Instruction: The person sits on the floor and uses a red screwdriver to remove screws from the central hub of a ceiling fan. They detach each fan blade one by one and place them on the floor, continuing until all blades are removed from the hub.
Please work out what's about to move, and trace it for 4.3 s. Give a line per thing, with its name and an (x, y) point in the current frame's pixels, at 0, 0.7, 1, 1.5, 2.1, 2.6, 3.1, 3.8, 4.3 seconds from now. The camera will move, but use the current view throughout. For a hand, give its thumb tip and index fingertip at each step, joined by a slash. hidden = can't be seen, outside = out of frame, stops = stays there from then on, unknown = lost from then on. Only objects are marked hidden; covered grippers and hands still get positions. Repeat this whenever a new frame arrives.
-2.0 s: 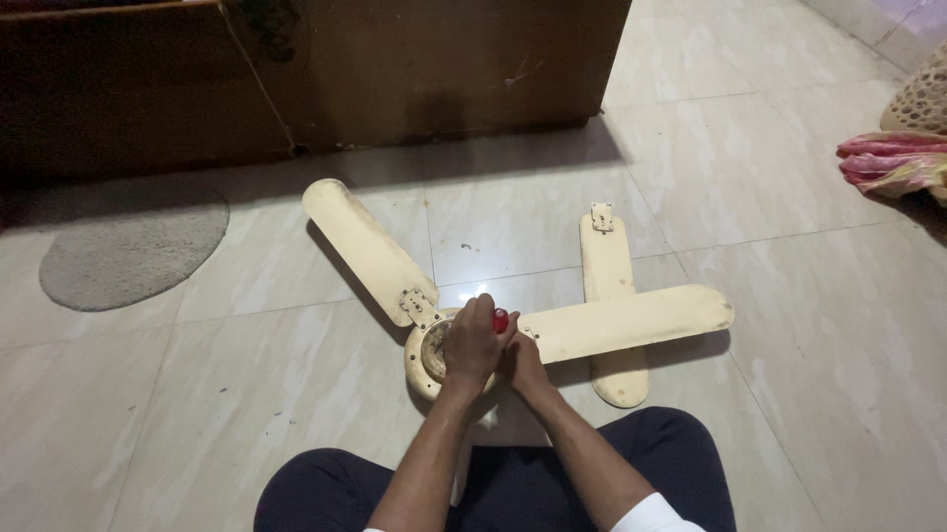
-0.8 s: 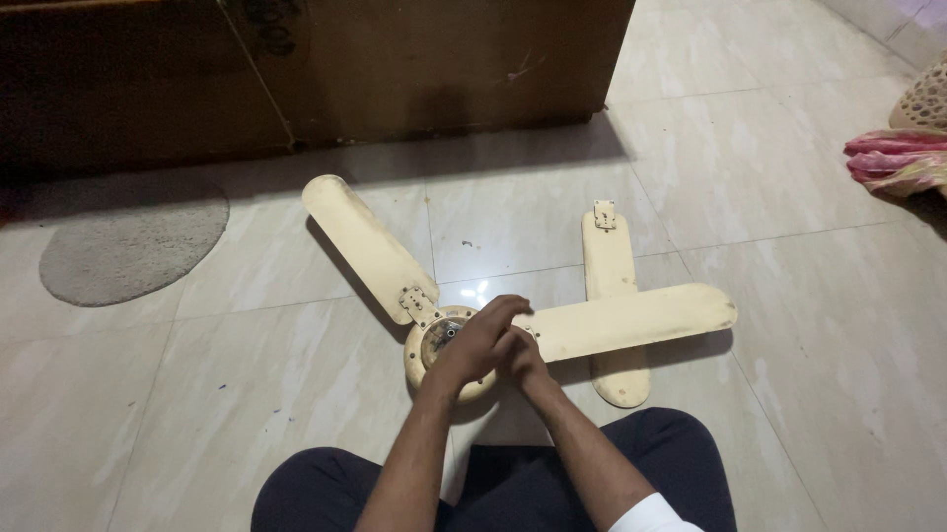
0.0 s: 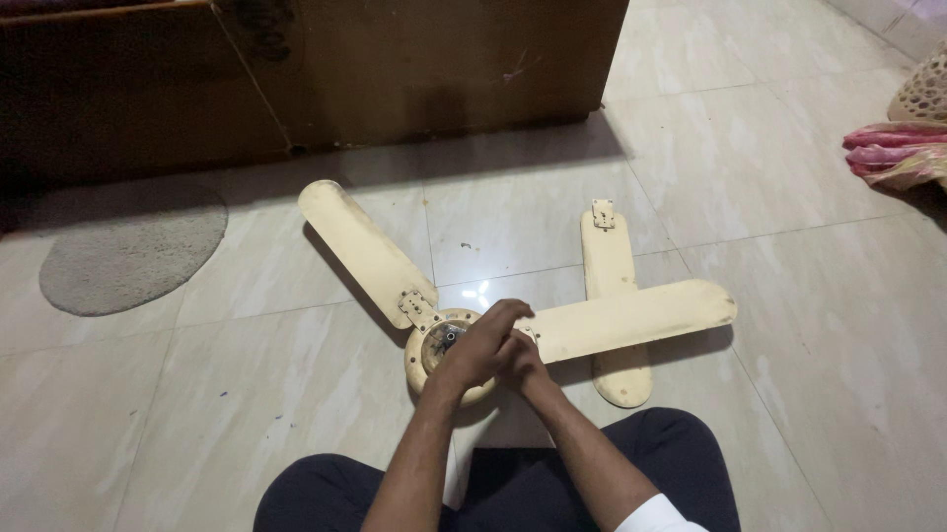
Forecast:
red screwdriver: hidden (503, 316) (502, 327) (501, 327) (500, 328) (497, 325) (495, 322) (496, 327) (472, 319)
left hand: (514, 337)/(532, 308) (503, 322)/(507, 298) (520, 335)/(512, 310) (530, 340)/(525, 307) (522, 336)/(508, 305) (503, 329)/(514, 301) (523, 323)/(502, 297) (520, 335)/(503, 307) (506, 308)/(476, 314)

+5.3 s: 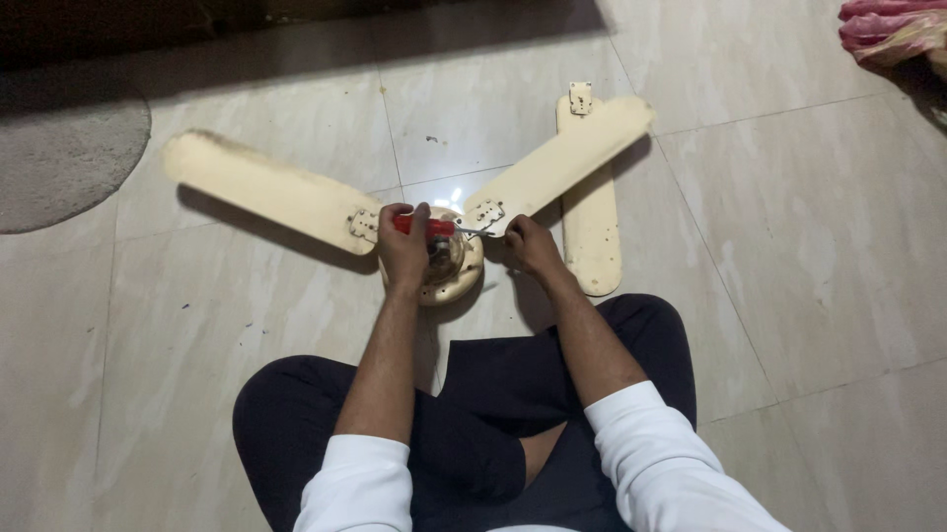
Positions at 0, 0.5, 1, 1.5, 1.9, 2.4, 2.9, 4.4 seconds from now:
red screwdriver: (441, 228) (439, 221) (434, 210) (418, 201) (417, 181) (420, 180) (431, 171) (438, 168)
cream fan blade: (559, 164) (507, 129) (504, 125) (504, 125) (507, 117) (504, 111) (503, 110) (509, 116)
left hand: (425, 208)/(412, 211) (428, 208)/(422, 221) (417, 203)/(413, 211) (421, 191)/(400, 189) (424, 167)/(402, 150) (442, 178)/(420, 155) (442, 170)/(428, 156) (448, 157)/(428, 173)
right hand: (509, 231)/(510, 231) (485, 239)/(489, 234) (512, 247)/(512, 240) (472, 225)/(474, 205) (457, 223)/(458, 204) (450, 220)/(442, 208) (444, 217)/(439, 202) (448, 211)/(443, 210)

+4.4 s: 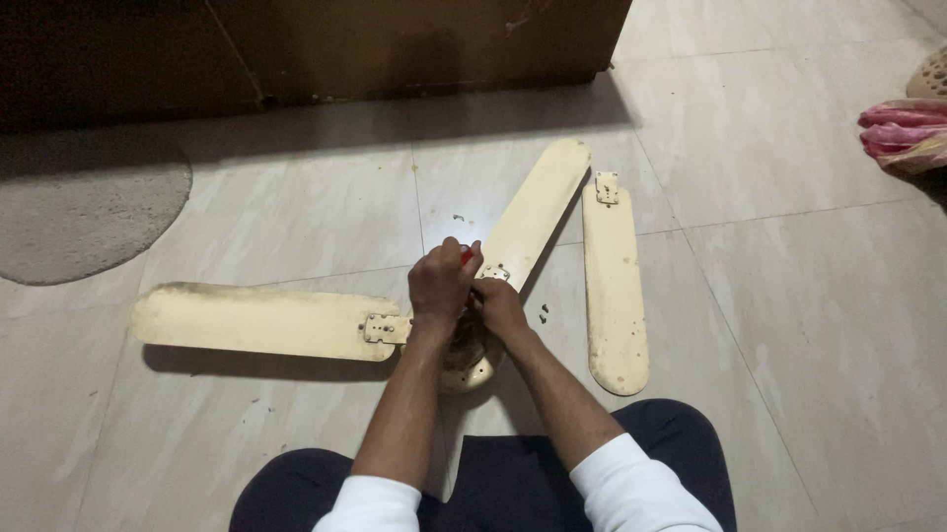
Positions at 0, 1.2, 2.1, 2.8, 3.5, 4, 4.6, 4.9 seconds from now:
red screwdriver: (466, 257) hidden (482, 270) (476, 290) hidden hidden (486, 284) (487, 285)
left hand: (476, 248)/(456, 262) (482, 272)/(461, 274) (496, 280)/(477, 272) (483, 268)/(493, 270) (482, 288)/(495, 255) (501, 272)/(469, 260) (500, 281)/(496, 270) (507, 281)/(483, 255)

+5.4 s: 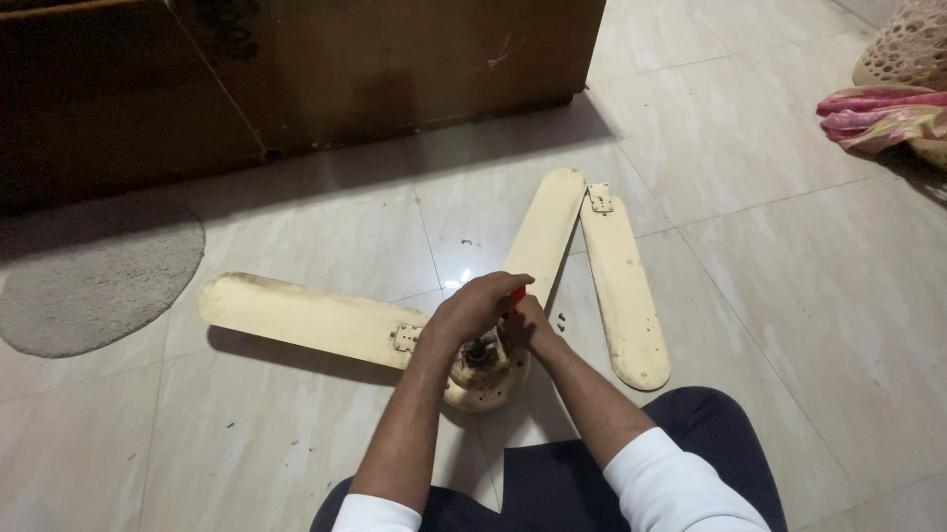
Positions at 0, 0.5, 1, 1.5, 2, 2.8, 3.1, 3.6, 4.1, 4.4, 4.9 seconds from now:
red screwdriver: (513, 297) (512, 294) (511, 291) (509, 288) (512, 289) (516, 290) (510, 287) (501, 281) (491, 276) stops
left hand: (513, 306)/(530, 280) (516, 300)/(528, 270) (521, 287)/(512, 283) (523, 294)/(503, 288) (513, 293)/(517, 269) (525, 292)/(520, 280) (521, 286)/(502, 277) (525, 286)/(500, 286) (506, 265)/(482, 276) stops

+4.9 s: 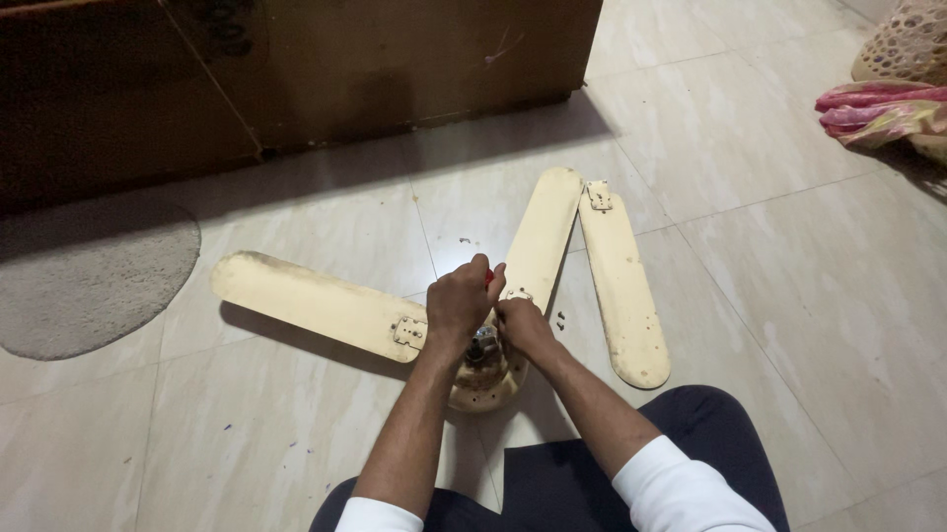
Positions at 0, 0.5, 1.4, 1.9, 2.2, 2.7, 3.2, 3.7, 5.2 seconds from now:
red screwdriver: (490, 278) (487, 288) (510, 316) (511, 316) (511, 312) (525, 319) (552, 327) (552, 328) (424, 330)
cream ceiling fan hub: (482, 366) (489, 367) (498, 356) (495, 357) (498, 357) (508, 362) (512, 361) (514, 361) (472, 359)
cream fan blade: (543, 236) (546, 241) (546, 241) (548, 236) (556, 230) (630, 230) (623, 251) (633, 255) (605, 260)
small dark screw: hidden (516, 301) hidden hidden hidden (552, 345) stops
left hand: (501, 265)/(482, 280) (498, 266)/(477, 279) (509, 307)/(495, 297) (507, 305)/(495, 296) (505, 301)/(493, 292) (514, 307)/(505, 299) (538, 322)/(534, 309) (539, 320)/(533, 307) (420, 314)/(417, 303)
right hand: (500, 320)/(495, 317) (522, 307)/(519, 300) (558, 338)/(557, 333) (526, 306)/(531, 316) (544, 300)/(546, 299) (633, 290)/(634, 285) (647, 315)/(646, 311) (636, 320)/(674, 325) (467, 384)/(476, 325)

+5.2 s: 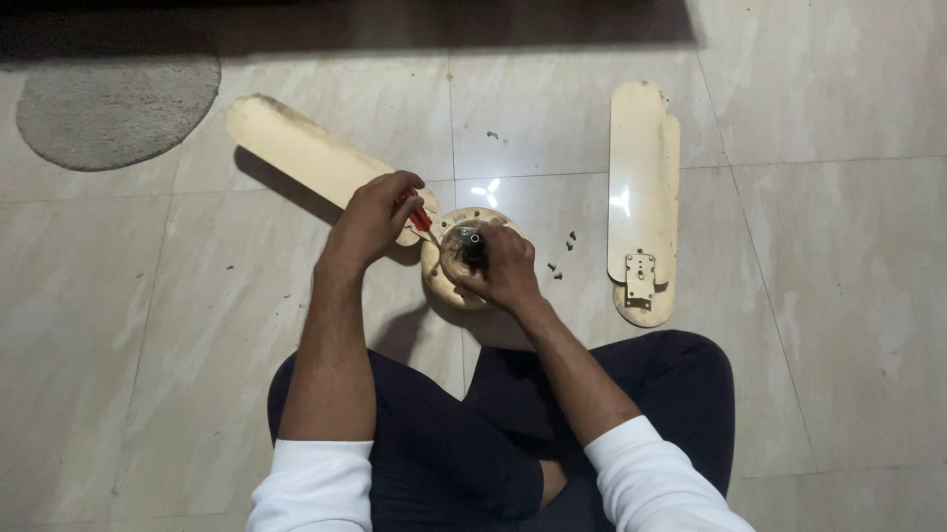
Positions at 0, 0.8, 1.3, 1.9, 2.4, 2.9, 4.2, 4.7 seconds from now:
red screwdriver: (420, 219) (446, 202) (468, 209) (469, 213) (469, 211) hidden hidden hidden
cream ceiling fan hub: (469, 259) (481, 270) (483, 274) (481, 275) (481, 276) (480, 276) (483, 284) (483, 284)
left hand: (418, 200)/(417, 188) (440, 190)/(442, 174) (461, 200)/(468, 180) (464, 208)/(474, 182) (465, 204)/(473, 179) (473, 204)/(483, 168) (508, 186)/(467, 206) (487, 199)/(492, 191)
right hand: (458, 282)/(479, 225) (460, 293)/(500, 246) (457, 291)/(502, 252) (462, 296)/(500, 252) (461, 298)/(501, 252) (465, 294)/(499, 248) (477, 215)/(479, 197) (485, 223)/(480, 200)

